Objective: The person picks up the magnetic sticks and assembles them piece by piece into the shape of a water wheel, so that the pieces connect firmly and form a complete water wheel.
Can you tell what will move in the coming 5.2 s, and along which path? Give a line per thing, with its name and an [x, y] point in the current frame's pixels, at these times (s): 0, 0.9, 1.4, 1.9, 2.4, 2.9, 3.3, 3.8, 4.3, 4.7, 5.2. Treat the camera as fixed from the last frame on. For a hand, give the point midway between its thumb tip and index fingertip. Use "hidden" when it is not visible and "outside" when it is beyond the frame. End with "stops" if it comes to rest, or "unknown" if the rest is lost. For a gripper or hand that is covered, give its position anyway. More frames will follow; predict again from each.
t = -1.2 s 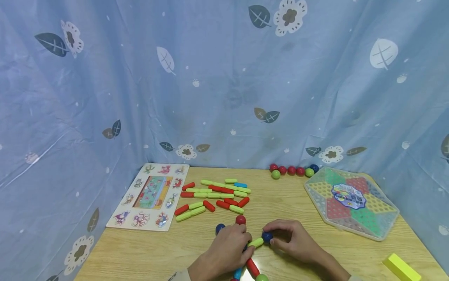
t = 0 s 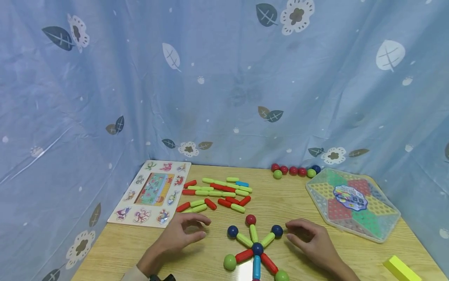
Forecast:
magnetic stick-and-ball wheel: [257, 249] [257, 249] [257, 249] [257, 249] [258, 253] [259, 254] [259, 254] [257, 250] [271, 246] stops
lime-green magnetic stick: [199, 208] [199, 208] [201, 204] [235, 220] [243, 225] [242, 232] [239, 237] [235, 239] [246, 255] [248, 258] [248, 258]
left hand: [208, 228] [204, 209] [205, 205] [239, 210] [247, 223] [247, 226] [248, 226] [245, 225] [246, 236] [241, 218] [240, 211]
right hand: [289, 232] [277, 250] [277, 250] [263, 225] [251, 222] [251, 223] [255, 220] [270, 261] [279, 242] [280, 232] [280, 230]

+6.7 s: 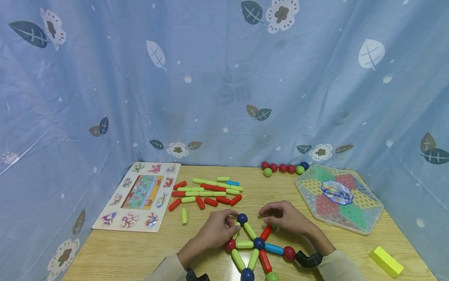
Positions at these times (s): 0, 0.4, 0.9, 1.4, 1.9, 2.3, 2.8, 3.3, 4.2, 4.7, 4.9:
magnetic stick-and-ball wheel: [259, 244] [259, 245] [257, 246] [258, 243] [259, 241] [258, 241] [265, 238] [264, 234] stops
lime-green magnetic stick: [238, 260] [238, 262] [237, 263] [248, 271] [251, 269] [251, 269] [272, 268] [273, 264] stops
lime-green magnetic stick: [236, 230] [236, 233] [235, 235] [233, 244] [234, 244] [233, 244] [245, 253] stops
red magnetic stick: [210, 202] [210, 202] [210, 202] [210, 202] [210, 202] [210, 202] [210, 202] [213, 203] [237, 216] [241, 221] [242, 221]
left hand: [241, 224] [241, 224] [242, 225] [239, 230] [237, 230] [238, 230] [236, 236] [215, 205] [239, 217] [244, 221] [243, 219]
right hand: [263, 219] [266, 219] [271, 243] [274, 233] [270, 236] [269, 248] [280, 244] [280, 238] [279, 235] [275, 230] [261, 224]

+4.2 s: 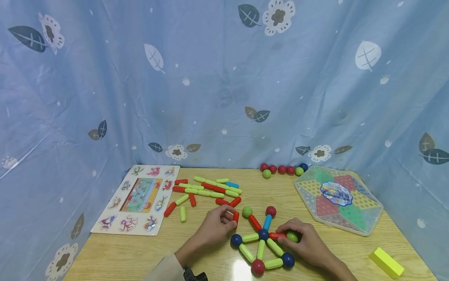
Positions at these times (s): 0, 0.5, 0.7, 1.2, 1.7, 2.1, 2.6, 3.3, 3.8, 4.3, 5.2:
lime-green magnetic stick: [274, 264] [273, 264] [274, 264] [273, 264] [274, 265] [276, 267] [285, 256] [287, 257] [287, 257] [287, 257] hidden
lime-green magnetic stick: [246, 253] [246, 253] [247, 253] [246, 254] [247, 255] [248, 262] [264, 268] [267, 270] [267, 271] [267, 271] [271, 275]
red magnetic stick: [236, 219] [240, 224] [241, 224] [239, 225] [239, 227] [238, 236] [240, 249] [242, 254] [242, 254] [242, 254] [245, 259]
red magnetic stick: [222, 202] [222, 202] [222, 202] [222, 202] [222, 202] [222, 202] [222, 202] [222, 202] [222, 204] [214, 202] [239, 229]
left hand: [238, 219] [243, 223] [243, 221] [242, 219] [242, 220] [242, 224] [238, 234] [223, 206] [229, 206] [224, 203] [244, 217]
right hand: [278, 237] [274, 232] [260, 226] [252, 226] [252, 229] [262, 234] [282, 237] [285, 240] [285, 240] [285, 240] [266, 243]

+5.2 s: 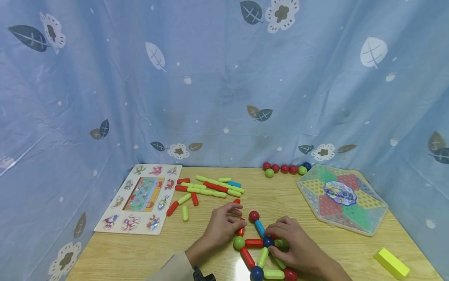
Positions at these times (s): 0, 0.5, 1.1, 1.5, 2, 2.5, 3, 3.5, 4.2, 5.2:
lime-green magnetic stick: [274, 275] [274, 275] [277, 274] [285, 260] [294, 251] [297, 251] [296, 252] [297, 252] hidden hidden
red magnetic stick: [248, 258] [247, 259] [249, 263] [262, 264] [278, 268] [281, 269] [281, 270] [281, 269] [280, 271] [278, 272]
red magnetic stick: [241, 228] [243, 227] [243, 232] [242, 242] [250, 254] [253, 257] [253, 257] [253, 257] [253, 260] [251, 261]
red magnetic stick: [236, 202] [236, 202] [236, 202] [236, 202] [236, 202] [236, 202] [235, 204] [244, 224] [245, 230] [241, 229]
left hand: [246, 217] [250, 220] [250, 223] [245, 227] [244, 237] [232, 205] [239, 205] [247, 223] [249, 226] [246, 224]
right hand: [268, 242] [264, 242] [263, 242] [269, 233] [287, 233] [290, 232] [290, 232] [289, 233] [267, 238] [260, 241]

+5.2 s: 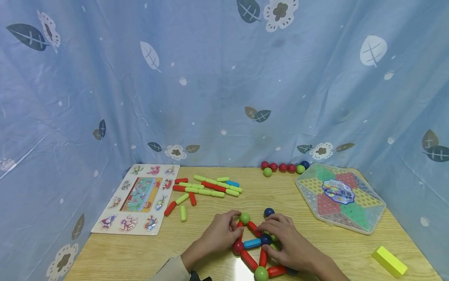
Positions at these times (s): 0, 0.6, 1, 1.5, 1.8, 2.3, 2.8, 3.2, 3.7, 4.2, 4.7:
magnetic stick-and-ball wheel: [266, 240] [266, 240] [265, 237] [266, 236] [266, 236] [266, 236] [266, 236] [266, 236] [266, 237] [266, 237] [260, 232]
lime-green magnetic stick: hidden hidden hidden [259, 213] [259, 213] [259, 213] [259, 213] [259, 213] [258, 214] [257, 214] [250, 211]
lime-green magnetic stick: hidden hidden hidden [280, 221] [281, 221] [281, 221] [281, 221] [280, 221] [280, 221] [280, 222] [271, 215]
red magnetic stick: [276, 272] [276, 272] [280, 266] [290, 249] [291, 249] [291, 249] [291, 249] [291, 249] [291, 250] [290, 250] [285, 241]
red magnetic stick: [249, 261] [249, 261] [252, 262] [276, 266] [276, 266] [276, 266] [276, 266] [276, 266] [277, 267] [276, 268] [273, 259]
red magnetic stick: [239, 230] [241, 231] [239, 234] [249, 255] [249, 256] [249, 256] [249, 255] [249, 255] [250, 257] [249, 258] [246, 255]
lime-green magnetic stick: [183, 214] [183, 214] [183, 214] [183, 214] [183, 214] [183, 214] [188, 213] [229, 220] [242, 228] [242, 230] [236, 230]
left hand: [244, 223] [247, 225] [245, 226] [237, 242] [204, 230] [182, 212] [194, 213] [232, 220] [244, 221] [246, 222] [241, 216]
right hand: [259, 241] [259, 242] [269, 237] [282, 228] [283, 228] [283, 228] [283, 228] [283, 228] [283, 228] [282, 228] [277, 222]

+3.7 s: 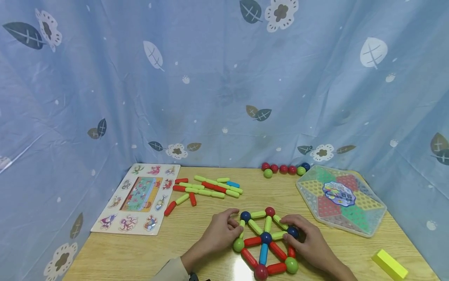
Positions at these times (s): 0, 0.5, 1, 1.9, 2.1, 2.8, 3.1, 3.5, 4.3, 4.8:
magnetic stick-and-ball wheel: [266, 238] [266, 239] [260, 233] stops
lime-green magnetic stick: [258, 215] [257, 215] [249, 212] [247, 210] stops
lime-green magnetic stick: [280, 222] [280, 223] [271, 216] [268, 213] stops
red magnetic stick: [291, 251] [290, 252] [285, 243] [282, 239] stops
red magnetic stick: [276, 269] [276, 269] [273, 261] stops
red magnetic stick: [170, 208] [170, 208] [170, 208] [170, 208] [170, 208] [171, 206] [167, 210] [170, 206] [257, 223] [259, 224]
left hand: [243, 222] [245, 222] [241, 216] [228, 211] [205, 209] [172, 208] [169, 214] [171, 207] [261, 226] [264, 230]
right hand: [283, 230] [282, 230] [277, 223] [274, 220] stops

